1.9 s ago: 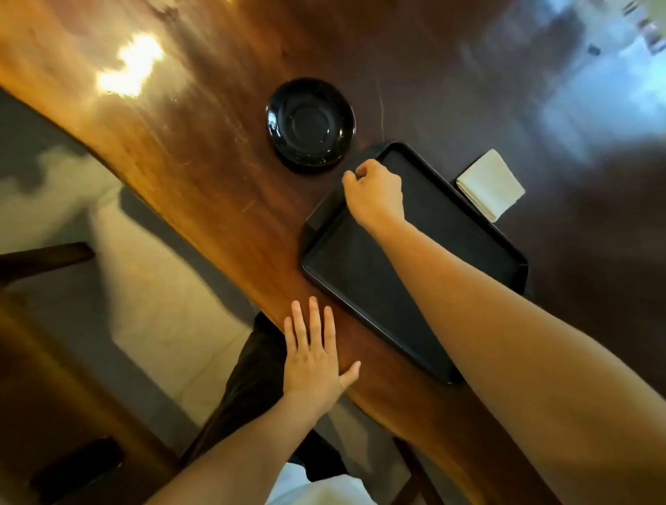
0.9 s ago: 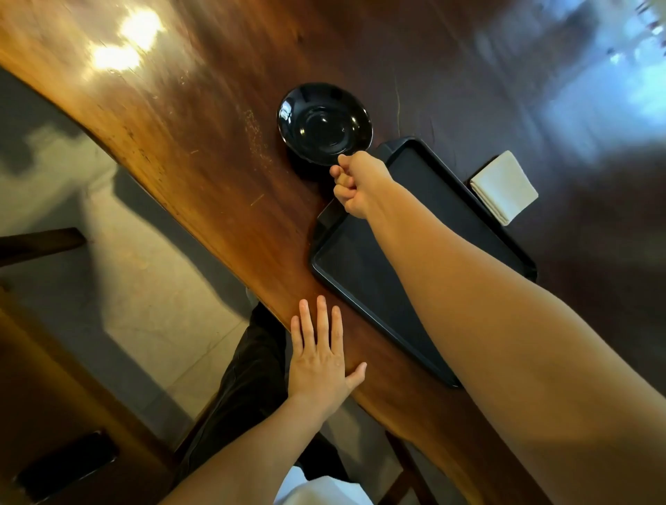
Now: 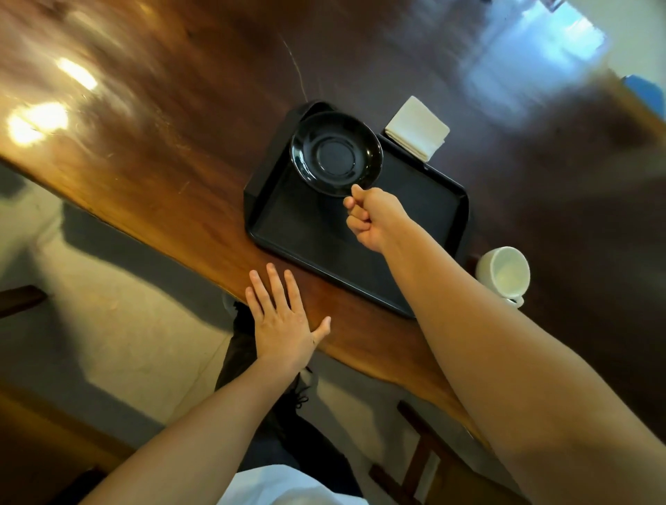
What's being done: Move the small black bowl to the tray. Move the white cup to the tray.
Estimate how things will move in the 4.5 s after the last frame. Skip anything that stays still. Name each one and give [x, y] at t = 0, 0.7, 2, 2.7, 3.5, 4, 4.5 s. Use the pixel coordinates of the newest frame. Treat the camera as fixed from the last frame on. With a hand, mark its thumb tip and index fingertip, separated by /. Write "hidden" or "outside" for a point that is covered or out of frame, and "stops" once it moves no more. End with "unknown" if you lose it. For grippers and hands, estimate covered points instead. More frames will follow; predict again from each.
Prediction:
white cup: [505, 274] [505, 274] [505, 274] [505, 274] [507, 276] [512, 269] [479, 226]
left hand: [330, 315]/[281, 271] [328, 313]/[281, 271] [335, 313]/[286, 270] [346, 305]/[288, 266] [349, 308]/[289, 268] [349, 307]/[289, 267] [347, 303]/[285, 266]
right hand: [353, 195]/[348, 196] [351, 197]/[347, 199] [424, 273]/[416, 269] [513, 290]/[529, 291] [494, 288]/[478, 299] [502, 286]/[488, 288] [471, 247]/[462, 251]

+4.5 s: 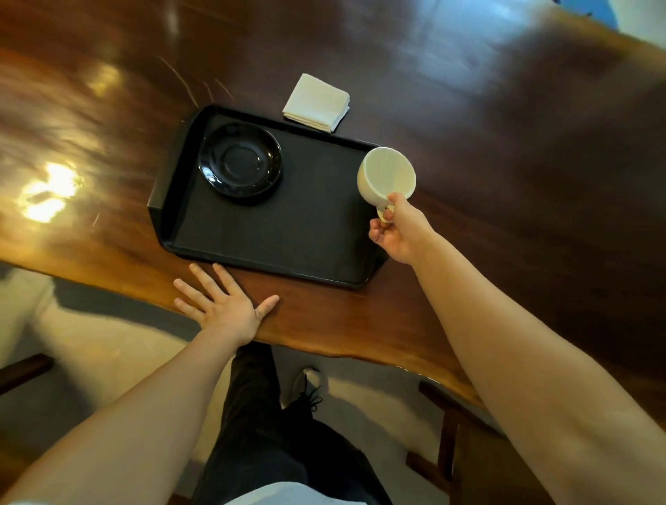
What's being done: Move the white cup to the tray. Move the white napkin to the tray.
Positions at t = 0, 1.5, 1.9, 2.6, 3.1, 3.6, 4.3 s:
white cup: [387, 177] [338, 169] stops
folded white napkin: [316, 103] [316, 103] [316, 103] [316, 103] [316, 102] [326, 100] [311, 175]
right hand: [384, 200]/[382, 208] [330, 186]/[318, 207] [332, 189]/[331, 206] [317, 118]/[322, 115] [320, 119]/[345, 101] [324, 115]/[340, 109] [306, 198]/[318, 175]

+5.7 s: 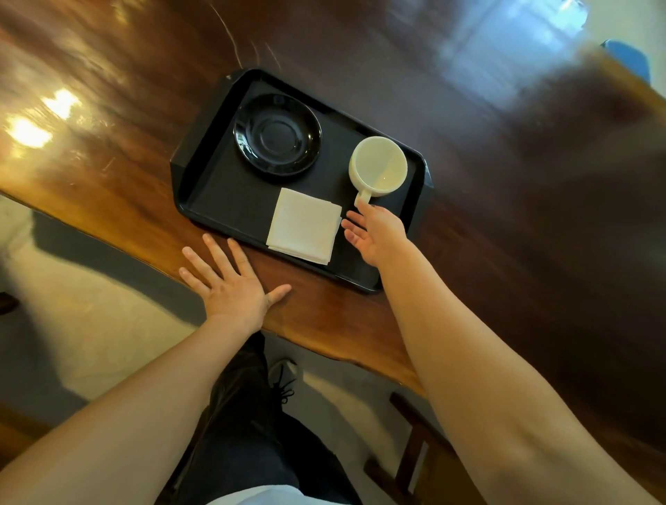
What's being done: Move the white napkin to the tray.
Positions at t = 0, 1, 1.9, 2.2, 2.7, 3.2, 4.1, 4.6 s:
small glossy black bowl: [278, 134] [278, 134] [277, 134] [277, 122] [276, 114] stops
white cup: [378, 167] [410, 161] stops
folded white napkin: [304, 226] [304, 226] [304, 226] [304, 226] [304, 226] [299, 225] [319, 205] [319, 204]
right hand: [354, 202]/[360, 208] [391, 189]/[391, 197] [291, 173]/[288, 179] [289, 164]/[287, 168] [309, 160]/[311, 163] [324, 217]/[323, 204] [344, 214]/[354, 207] [344, 215]/[357, 212]

